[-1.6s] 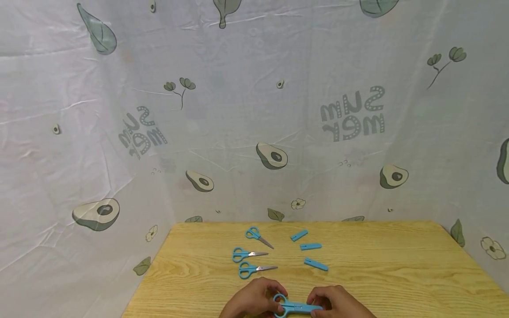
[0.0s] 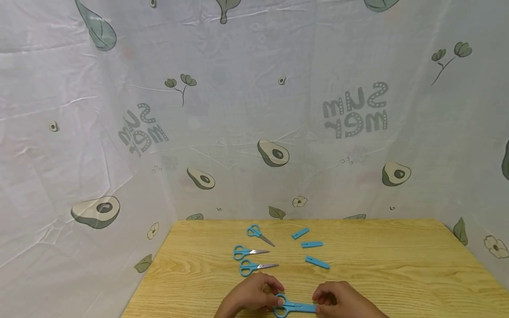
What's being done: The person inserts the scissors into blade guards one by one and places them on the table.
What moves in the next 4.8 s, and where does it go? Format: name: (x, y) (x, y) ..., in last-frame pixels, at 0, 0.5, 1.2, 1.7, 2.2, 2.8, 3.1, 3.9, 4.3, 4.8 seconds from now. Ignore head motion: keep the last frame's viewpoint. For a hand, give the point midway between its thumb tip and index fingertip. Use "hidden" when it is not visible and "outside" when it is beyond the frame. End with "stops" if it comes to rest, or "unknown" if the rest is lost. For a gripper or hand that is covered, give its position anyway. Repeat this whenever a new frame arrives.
left hand: (288, 298) (285, 293) (282, 289) (277, 282) (268, 275) (261, 269) (258, 267) (255, 265) stops
right hand: (320, 306) (322, 303) (324, 299) (329, 294) (331, 290) (335, 283) (338, 280) (341, 271) stops

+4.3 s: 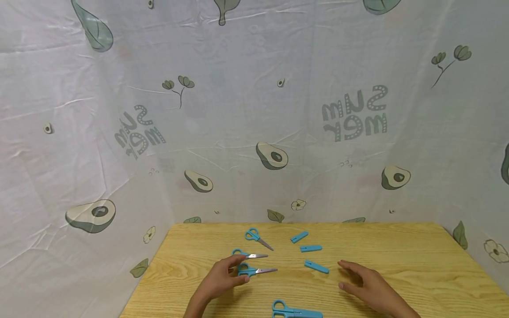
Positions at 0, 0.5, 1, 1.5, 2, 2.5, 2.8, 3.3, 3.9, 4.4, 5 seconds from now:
right hand: (342, 272) (341, 272) (341, 270) (335, 262) (327, 261) (324, 262) (323, 264) (323, 268) (322, 270) (324, 273) (324, 276)

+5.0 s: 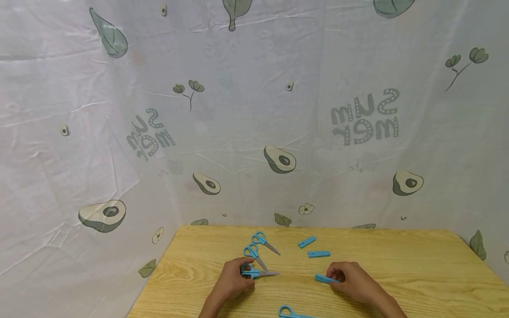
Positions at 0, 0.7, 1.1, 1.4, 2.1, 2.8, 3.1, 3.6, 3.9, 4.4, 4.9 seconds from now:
blue blade guard: (327, 280) (330, 279) (334, 281) (338, 285) (345, 288) (346, 288) (349, 289) (348, 290) (348, 292) (346, 293) (344, 294)
left hand: (258, 272) (262, 277) (263, 279) (264, 281) (265, 275) (265, 275) (264, 274) (264, 274) (265, 275) stops
right hand: (332, 283) (335, 282) (340, 284) (344, 288) (351, 288) (353, 286) (356, 287) (355, 288) (355, 289) (353, 290) (351, 291)

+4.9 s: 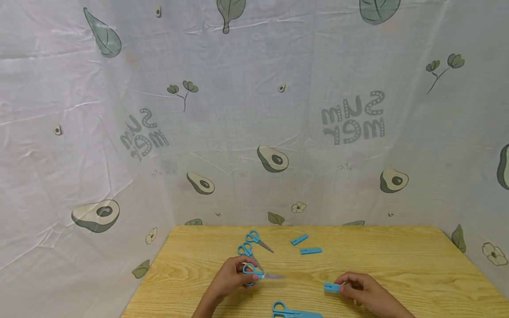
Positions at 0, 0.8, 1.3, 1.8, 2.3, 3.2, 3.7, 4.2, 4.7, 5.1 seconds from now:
blue-handled scissors: (260, 275) (263, 276) (267, 278) (269, 281) (272, 283) (274, 283) (274, 281) (275, 277) stops
blue blade guard: (335, 288) (331, 288) (328, 289) (325, 290) (323, 290) (320, 289) (318, 286) (318, 282) stops
left hand: (263, 272) (266, 273) (269, 276) (272, 277) (274, 279) (277, 280) (277, 278) (278, 274) stops
right hand: (342, 284) (338, 285) (334, 287) (332, 288) (330, 288) (326, 286) (325, 283) (325, 279) stops

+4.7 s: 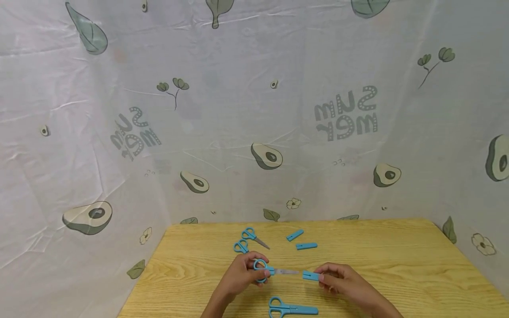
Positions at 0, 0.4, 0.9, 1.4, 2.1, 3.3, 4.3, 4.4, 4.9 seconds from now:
blue-handled scissors: (271, 271) (273, 271) (272, 271) (272, 270) (274, 271) (279, 271) stops
blue blade guard: (313, 276) (312, 275) (312, 274) (312, 273) (308, 274) (303, 273) stops
left hand: (275, 268) (276, 268) (275, 267) (275, 267) (278, 267) (282, 267) (284, 268) stops
right hand: (321, 273) (318, 273) (319, 271) (318, 271) (315, 271) (311, 270) stops

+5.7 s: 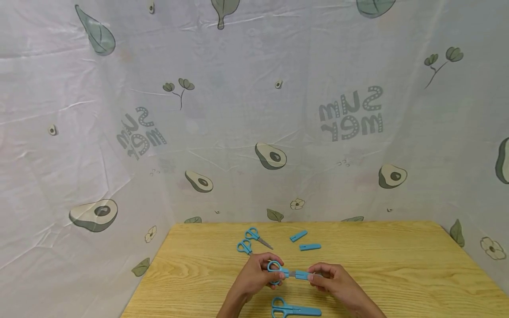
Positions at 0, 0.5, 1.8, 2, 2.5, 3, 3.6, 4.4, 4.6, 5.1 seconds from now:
blue-handled scissors: (285, 273) (287, 274) (290, 278) (290, 278) (290, 279) (287, 279) (286, 281) (286, 286) (287, 288) (287, 290)
blue blade guard: (305, 276) (304, 277) (304, 280) (304, 280) (303, 280) (301, 281) (301, 284) (302, 288) (302, 289) (305, 293)
left hand: (291, 271) (292, 272) (297, 277) (296, 277) (295, 276) (291, 276) (288, 279) stops
right hand: (311, 275) (310, 275) (307, 277) (307, 277) (308, 278) (310, 278) (314, 281) (315, 286) (317, 288) (320, 287)

